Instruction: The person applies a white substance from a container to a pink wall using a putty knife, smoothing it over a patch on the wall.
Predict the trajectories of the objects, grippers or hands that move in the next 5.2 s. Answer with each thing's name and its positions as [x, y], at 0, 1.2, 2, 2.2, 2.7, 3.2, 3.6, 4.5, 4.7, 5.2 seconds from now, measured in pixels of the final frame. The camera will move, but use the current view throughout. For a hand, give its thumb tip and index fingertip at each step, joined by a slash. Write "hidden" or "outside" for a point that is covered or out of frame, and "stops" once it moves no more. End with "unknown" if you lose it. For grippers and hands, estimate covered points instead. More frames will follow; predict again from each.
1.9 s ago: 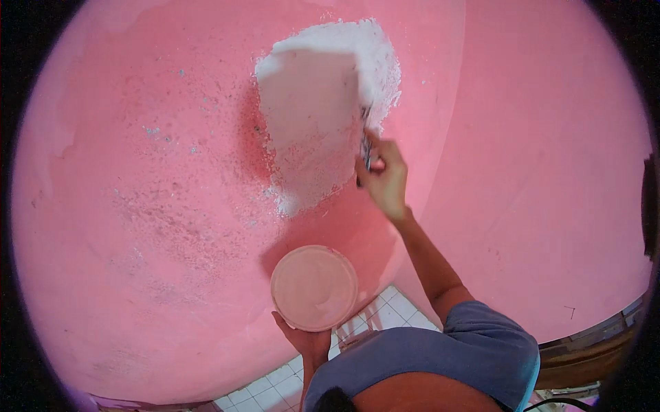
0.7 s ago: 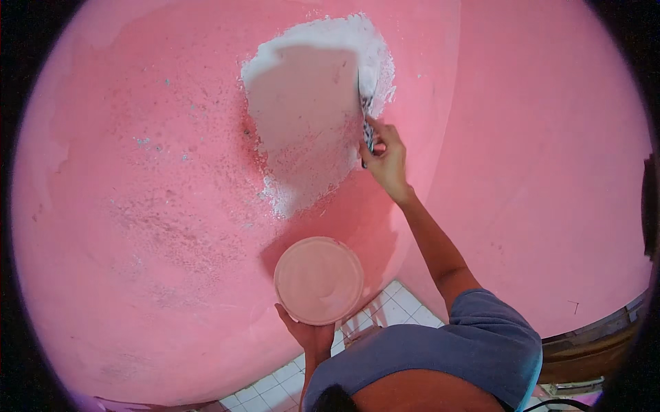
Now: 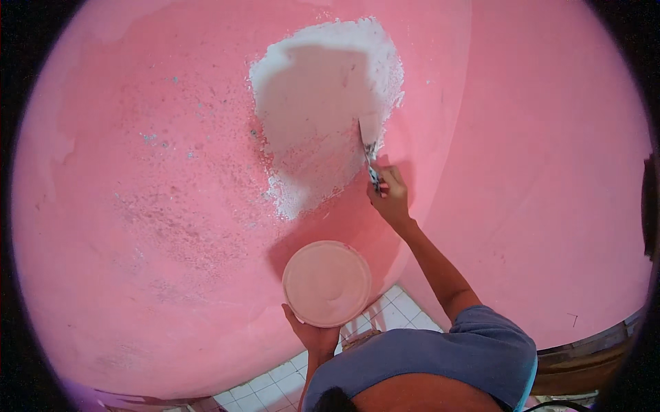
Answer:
round plastic tub of white putty: [327, 284] [331, 278] [333, 272] [333, 270] [334, 264] [348, 270] [358, 272] [361, 273] [358, 272] [355, 266]
black-handled putty knife: [371, 160] [374, 159] [367, 106] [357, 142] [361, 167] [407, 247] [418, 261] [414, 266] stops
left hand: [289, 305]/[305, 282] [288, 299]/[308, 275] [290, 294]/[311, 271] [290, 290]/[311, 267] [331, 282]/[312, 262] [306, 276]/[330, 259] [318, 275]/[343, 261] [319, 276]/[346, 260] [316, 280]/[342, 262] [316, 269]/[339, 254]
right hand: [373, 177]/[374, 157] [378, 180]/[377, 160] [370, 143]/[371, 116] [368, 165]/[365, 145] [372, 193]/[368, 174] [449, 241]/[424, 240] [455, 260]/[430, 257] [431, 273]/[422, 259] [430, 274]/[421, 261] [430, 273]/[420, 267]

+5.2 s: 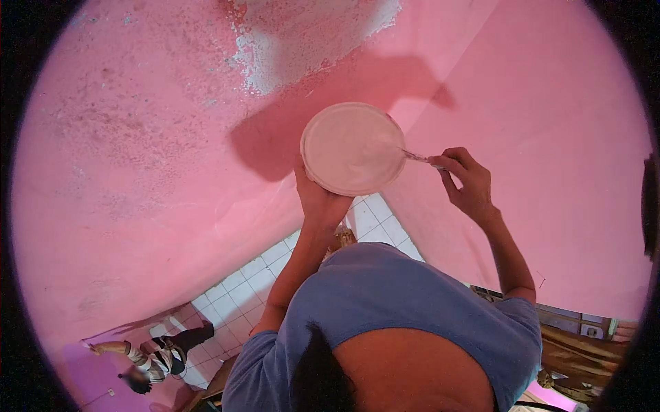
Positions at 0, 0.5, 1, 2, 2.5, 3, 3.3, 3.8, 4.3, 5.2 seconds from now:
round plastic tub of white putty: [353, 149] [352, 136] [348, 134] [343, 135] [354, 134] [346, 131] [354, 132] [351, 132] [345, 132] [378, 145]
black-handled putty knife: [420, 158] [424, 155] [435, 158] [429, 163] [422, 149] [446, 156] [426, 153] [434, 147] [437, 164] [448, 135]
left hand: [304, 152]/[331, 134] [319, 142]/[331, 125] [291, 141]/[321, 123] [287, 142]/[317, 121] [296, 138]/[326, 121] [293, 137]/[321, 117] [297, 136]/[326, 119] [298, 135]/[326, 118] [291, 135]/[321, 118] [329, 143]/[359, 130]
right hand: [441, 169]/[432, 160] [451, 170]/[440, 162] [465, 173]/[450, 163] [449, 178]/[441, 159] [453, 164]/[438, 152] [475, 174]/[461, 162] [456, 169]/[442, 157] [455, 172]/[449, 151] [459, 178]/[451, 159] [468, 147]/[456, 131]

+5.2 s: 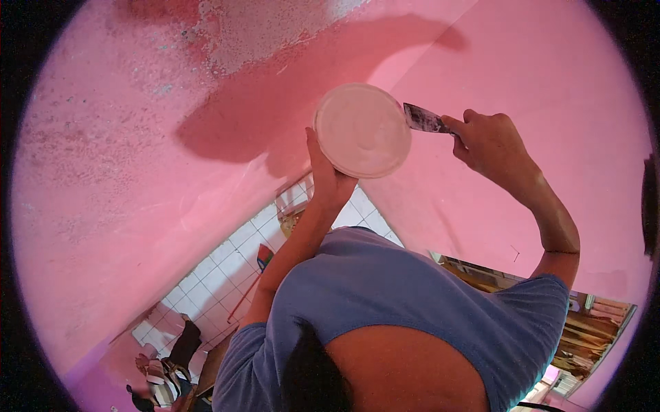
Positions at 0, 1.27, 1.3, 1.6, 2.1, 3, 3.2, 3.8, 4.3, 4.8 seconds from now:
round plastic tub of white putty: [362, 131] [360, 127] [359, 127] [359, 128] [361, 130] [363, 132] [363, 129] [361, 126] [357, 109] [339, 111]
black-handled putty knife: [442, 125] [433, 129] [436, 128] [440, 136] [438, 145] [441, 138] [435, 146] [415, 145] [402, 136] [385, 124]
right hand: [463, 139]/[450, 121] [458, 141]/[447, 126] [460, 138]/[449, 125] [466, 141]/[454, 130] [463, 150]/[449, 138] [468, 145]/[454, 132] [462, 153]/[447, 140] [437, 157]/[428, 141] [418, 153]/[413, 135] [401, 143]/[391, 121]

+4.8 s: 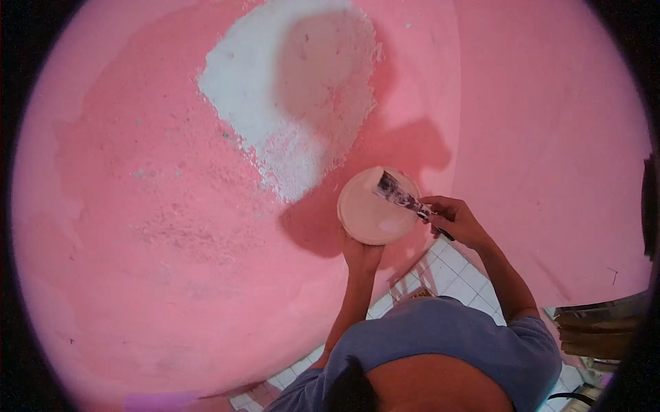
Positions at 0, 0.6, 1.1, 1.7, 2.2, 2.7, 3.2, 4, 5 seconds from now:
round plastic tub of white putty: [378, 206] [353, 222] [350, 231] [343, 258] [336, 283] stops
black-handled putty knife: [414, 205] [387, 202] [376, 196] [314, 162] [311, 171] [320, 186] [331, 193] [313, 174] [306, 169]
left hand: [346, 217]/[357, 199] [310, 253]/[327, 223] [307, 261]/[324, 233] [310, 290]/[322, 266] [304, 312]/[312, 288] [302, 312]/[310, 289] [305, 314]/[312, 291] stops
right hand: [429, 216]/[420, 201] [417, 209]/[394, 196] [406, 197]/[380, 189] [333, 187]/[312, 170] [331, 190]/[315, 175] [337, 203]/[321, 189] [346, 210]/[332, 195] [334, 200]/[315, 184] [326, 196]/[309, 179]

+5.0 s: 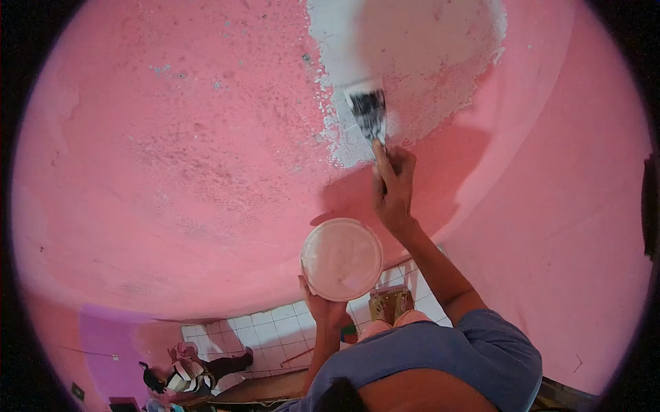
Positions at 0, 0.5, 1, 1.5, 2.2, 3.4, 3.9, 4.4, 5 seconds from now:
round plastic tub of white putty: [341, 260] [340, 261] [338, 262] [338, 262] [339, 261] [366, 253] [374, 250] [392, 244] [383, 232]
black-handled putty knife: [374, 134] [366, 134] [382, 144] [401, 161] [388, 142] [396, 244] [437, 248] [426, 250] [428, 223]
right hand: [381, 170]/[375, 146] [373, 170]/[366, 146] [387, 174]/[384, 152] [400, 184]/[402, 164] [393, 175]/[389, 153] [418, 253]/[405, 234] [461, 259]/[444, 248] [443, 263]/[434, 253] [450, 234]/[438, 222]

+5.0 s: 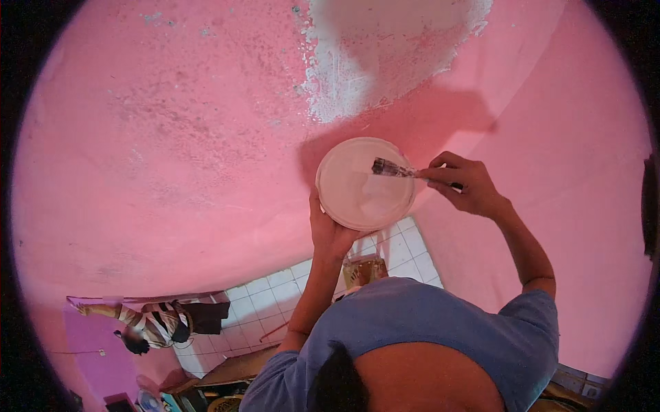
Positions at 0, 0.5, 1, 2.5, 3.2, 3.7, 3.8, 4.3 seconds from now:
round plastic tub of white putty: [366, 183] [355, 173] [358, 171] hidden [355, 172] [341, 190] [334, 199] [308, 221]
black-handled putty knife: [411, 173] [409, 144] [394, 75] [380, 28] [376, 45] [398, 69] [389, 89] [349, 90]
left hand: [313, 188]/[344, 171] [296, 178]/[327, 160] [299, 176]/[326, 157] unknown
right hand: [433, 184]/[422, 172] [434, 153]/[421, 142] [424, 77]/[411, 72] [423, 15]/[398, 21] [414, 27]/[389, 34] [420, 74]/[427, 75] [403, 103]/[409, 103] [353, 120]/[350, 95]

